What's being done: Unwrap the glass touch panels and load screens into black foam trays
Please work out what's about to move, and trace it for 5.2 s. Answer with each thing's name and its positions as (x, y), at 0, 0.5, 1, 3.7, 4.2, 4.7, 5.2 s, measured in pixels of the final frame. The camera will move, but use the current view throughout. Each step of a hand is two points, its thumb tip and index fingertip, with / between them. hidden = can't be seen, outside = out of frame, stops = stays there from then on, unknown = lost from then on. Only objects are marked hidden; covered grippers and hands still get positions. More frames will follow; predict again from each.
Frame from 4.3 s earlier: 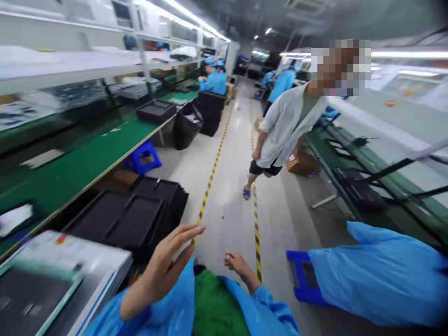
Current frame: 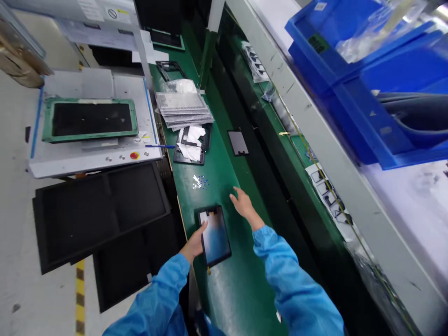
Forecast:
silver-backed tablet screen: (214, 235) (199, 245) (205, 246) outside stops
silver-backed tablet screen: (238, 142) (240, 146) (250, 173) outside outside stops
left hand: (209, 221)/(218, 225) (185, 236)/(197, 239) (199, 241)/(202, 240) outside unknown
right hand: (230, 195)/(232, 187) (233, 156)/(238, 151) (258, 185)/(259, 178) outside outside unknown

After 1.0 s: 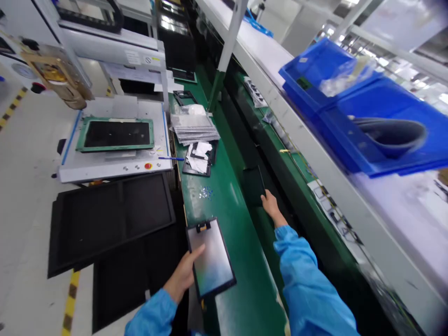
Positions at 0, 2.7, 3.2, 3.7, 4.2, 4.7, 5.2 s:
silver-backed tablet screen: (211, 257) outside stops
silver-backed tablet screen: (253, 185) outside outside stops
right hand: (262, 197)/(262, 191) outside unknown

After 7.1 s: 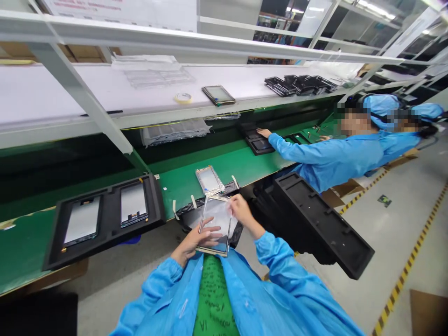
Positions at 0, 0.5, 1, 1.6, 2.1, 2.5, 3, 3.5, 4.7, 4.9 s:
glass touch panel: (215, 225) (214, 229) (213, 226) (164, 226) (190, 193) (207, 171) (233, 139) (222, 89) (218, 91) (218, 91)
clear plastic wrapper: (215, 225) (214, 229) (215, 223) (225, 211) hidden hidden hidden hidden hidden hidden
left hand: (211, 232)/(213, 218) (201, 224)/(209, 226) (207, 221)/(203, 220) (171, 229)/(173, 229) unknown
right hand: (231, 201)/(232, 202) (235, 200)/(235, 203) (222, 211)/(224, 210) (232, 205)/(231, 210) unknown

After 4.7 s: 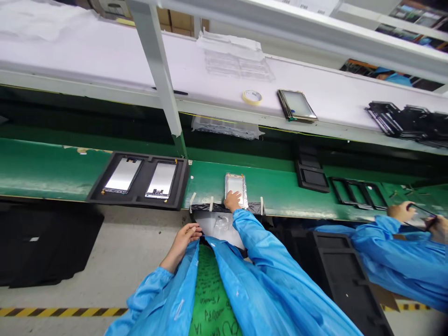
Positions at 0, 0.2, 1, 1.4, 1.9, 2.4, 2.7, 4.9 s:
glass touch panel: (236, 189) (237, 189) (225, 203) (223, 210) (231, 219) (221, 224) (223, 218) hidden
clear plastic wrapper: (236, 189) (237, 189) (225, 203) (223, 209) (231, 218) (303, 211) hidden hidden
left hand: (198, 227)/(199, 226) (197, 224)/(197, 224) (218, 198)/(229, 204) (215, 205)/(226, 205) (214, 244)/(225, 224) (200, 226)/(206, 222) (205, 228)/(210, 222) unknown
right hand: (228, 201)/(232, 193) (227, 199)/(232, 190) (214, 233)/(214, 215) (213, 239)/(213, 232) (214, 227)/(215, 226) (311, 195)/(313, 194) (257, 217)/(253, 217) (245, 223)/(241, 220)

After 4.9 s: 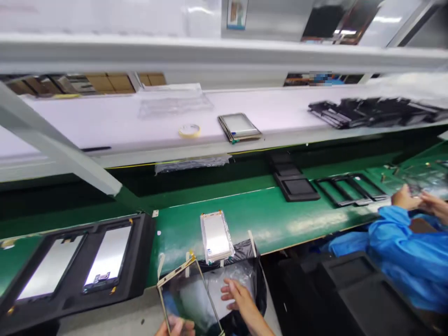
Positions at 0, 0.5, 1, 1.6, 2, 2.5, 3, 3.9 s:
glass touch panel: hidden (252, 146) (240, 124) stops
glass touch panel: (216, 235) (216, 235) (216, 235) (216, 235) (210, 232) (175, 278) (168, 305) outside
right hand: (226, 284)/(222, 279) (264, 149)/(267, 139) (250, 117)/(253, 115) (218, 254)/(209, 244) (212, 248)/(206, 237) outside/(161, 316) outside (205, 281)/(211, 282)

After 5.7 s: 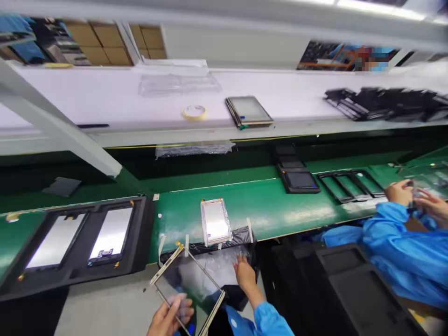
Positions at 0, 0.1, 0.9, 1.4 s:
glass touch panel: hidden (190, 287) (252, 104) (247, 106)
right hand: (232, 260)/(233, 257) (231, 266)/(227, 260) (265, 101)/(270, 100) (227, 199)/(220, 190)

